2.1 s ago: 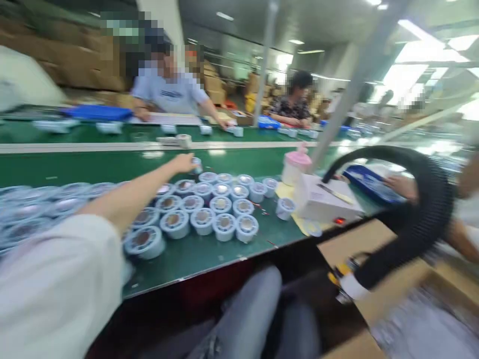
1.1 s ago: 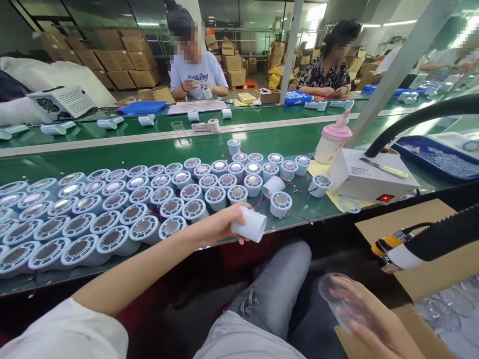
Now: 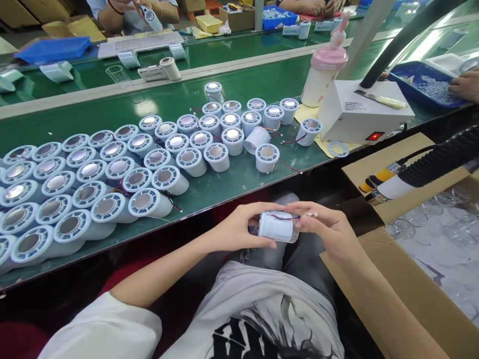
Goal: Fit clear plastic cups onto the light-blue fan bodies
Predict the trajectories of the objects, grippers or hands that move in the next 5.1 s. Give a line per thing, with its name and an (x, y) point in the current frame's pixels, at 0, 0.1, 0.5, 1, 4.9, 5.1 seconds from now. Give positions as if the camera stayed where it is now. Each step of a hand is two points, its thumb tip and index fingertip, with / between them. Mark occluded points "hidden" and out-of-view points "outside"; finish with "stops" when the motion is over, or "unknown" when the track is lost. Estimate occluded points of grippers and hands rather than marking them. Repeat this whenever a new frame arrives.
light-blue fan body: (276, 226) (276, 226) (282, 235) (282, 239) (228, 91) (228, 91)
clear plastic cup: (288, 227) (287, 227) (293, 237) (293, 242) (229, 94) (229, 94)
light-blue fan body: hidden hidden hidden hidden (254, 232) (259, 247)
left hand: (281, 251)/(288, 210) (280, 248)/(287, 208) (281, 264)/(292, 212) (278, 272)/(293, 216) (257, 197)/(264, 221) (277, 221)/(275, 231)
right hand: (296, 222)/(294, 231) (289, 244)/(284, 224) (297, 252)/(295, 230) (300, 241)/(294, 225) (292, 250)/(271, 229) (292, 247)/(273, 226)

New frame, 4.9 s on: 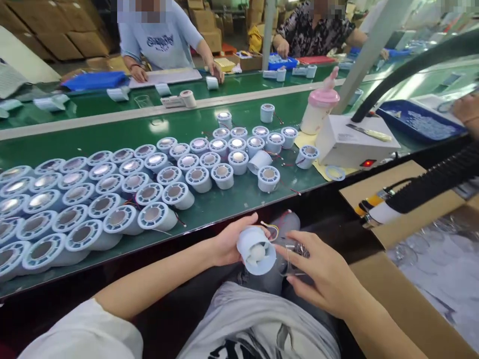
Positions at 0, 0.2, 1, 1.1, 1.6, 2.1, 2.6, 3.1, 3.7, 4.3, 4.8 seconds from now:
light-blue fan body: (256, 249) (261, 265) (271, 249) (270, 246) (277, 248) (280, 252) (281, 256) (282, 255) (282, 259) (308, 236) (345, 226)
clear plastic cup: (293, 257) (293, 257) (294, 253) (285, 250) (288, 251) (291, 256) (293, 259) (292, 259) (294, 264) (317, 245) (352, 235)
left hand: (260, 215)/(266, 238) (278, 239)/(277, 249) (279, 277)/(281, 235) (276, 276)/(280, 235) (280, 273)/(286, 233) (277, 283)/(291, 232) (275, 288)/(292, 236) (275, 288)/(284, 220) (275, 294)/(291, 231) (305, 257)/(314, 208) (342, 241)/(353, 210)
right hand: (293, 271)/(272, 247) (293, 267)/(274, 244) (283, 258)/(285, 263) (287, 256)/(286, 264) (292, 268)/(287, 248) (293, 274)/(294, 247) (296, 268)/(294, 246) (303, 255)/(294, 246) (301, 241)/(293, 257) (321, 228)/(304, 242) (355, 227)/(337, 231)

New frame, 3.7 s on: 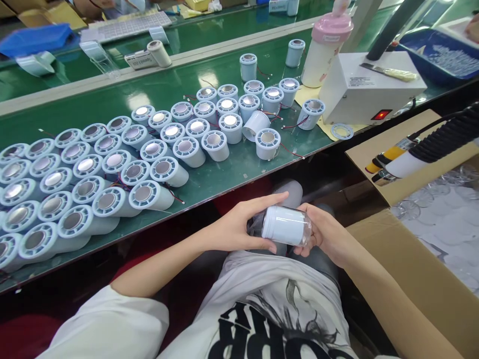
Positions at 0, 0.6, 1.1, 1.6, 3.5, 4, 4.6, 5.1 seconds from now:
light-blue fan body: (284, 225) (312, 200) (355, 185) (326, 224) hidden (227, 51) stops
clear plastic cup: (296, 228) (321, 208) (361, 194) (339, 230) hidden (228, 58) stops
light-blue fan body: (267, 144) (267, 144) (267, 144) (267, 144) (267, 144) (267, 144) (277, 213) (281, 234)
clear plastic cup: hidden hidden hidden hidden hidden hidden (323, 234) (311, 226)
left hand: (279, 258)/(292, 196) (307, 221)/(316, 172) (345, 202)/(356, 170) (314, 250)/(336, 206) unknown
right hand: (303, 206)/(294, 222) (322, 191)/(304, 207) (356, 187)/(339, 193) (334, 206)/(316, 237) unknown

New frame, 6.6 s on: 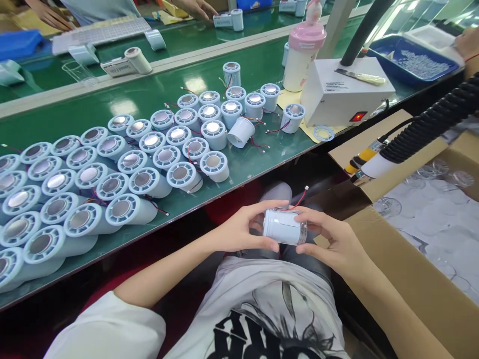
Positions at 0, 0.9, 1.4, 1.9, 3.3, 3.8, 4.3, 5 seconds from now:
light-blue fan body: (282, 226) (282, 233) (283, 233) (284, 230) (178, 61) stops
clear plastic cup: (294, 229) (293, 234) (296, 236) (295, 232) (180, 66) (180, 71) stops
light-blue fan body: (215, 166) (215, 166) (215, 166) (215, 166) (215, 166) (214, 169) (235, 170) (265, 226)
clear plastic cup: hidden hidden hidden hidden (378, 208) hidden hidden (290, 211)
left hand: (283, 255)/(290, 204) (275, 263)/(293, 213) (276, 266)/(295, 214) (283, 253)/(290, 210) (192, 20)/(192, 49) (230, 174)/(209, 172) (256, 179)/(230, 174) (279, 222)/(282, 222)
right hand: (296, 247)/(294, 223) (300, 228)/(294, 218) (304, 210)/(290, 232) (303, 214)/(291, 228) (371, 204)/(369, 202) unknown

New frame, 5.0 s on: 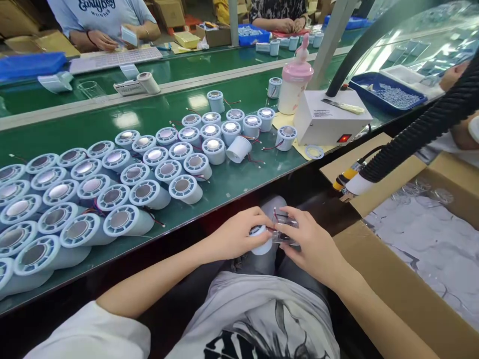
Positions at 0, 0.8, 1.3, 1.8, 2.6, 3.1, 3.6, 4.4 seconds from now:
light-blue fan body: (260, 239) (268, 236) (275, 236) (276, 245) (276, 246) (274, 245) (276, 247) (277, 252)
clear plastic cup: (284, 225) (283, 237) (287, 239) (288, 247) (289, 249) (302, 250) (307, 251) (290, 255)
left hand: (274, 236)/(277, 236) (276, 261)/(282, 225) (277, 260)/(284, 218) (270, 281)/(286, 224) (270, 278)/(285, 224) (273, 277)/(284, 239) (271, 270)/(281, 273) (270, 293)/(272, 216)
right hand: (288, 238)/(273, 228) (288, 228)/(290, 243) (287, 258)/(285, 233) (291, 261)/(288, 232) (294, 257)/(290, 233) (309, 261)/(304, 232) (318, 260)/(308, 233) (292, 278)/(291, 244)

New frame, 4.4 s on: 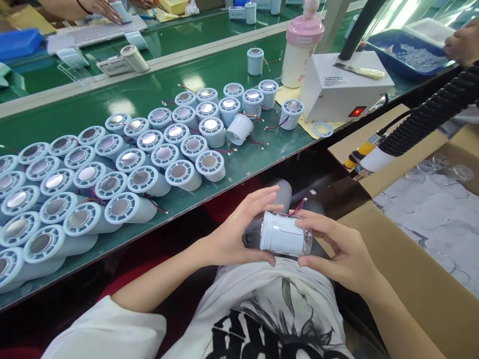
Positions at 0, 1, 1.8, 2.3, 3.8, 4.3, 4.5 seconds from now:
light-blue fan body: (282, 234) (286, 240) (280, 232) (284, 237) hidden (187, 72) (187, 72)
clear plastic cup: (296, 237) (299, 243) (292, 234) (294, 240) hidden (188, 76) (188, 76)
left hand: (276, 274)/(277, 197) (276, 272)/(294, 214) (277, 259)/(285, 211) (273, 267)/(287, 207) unknown
right hand: (298, 259)/(297, 226) (307, 221)/(298, 236) (298, 235)/(293, 216) (294, 256)/(287, 224) (376, 204)/(369, 203) unknown

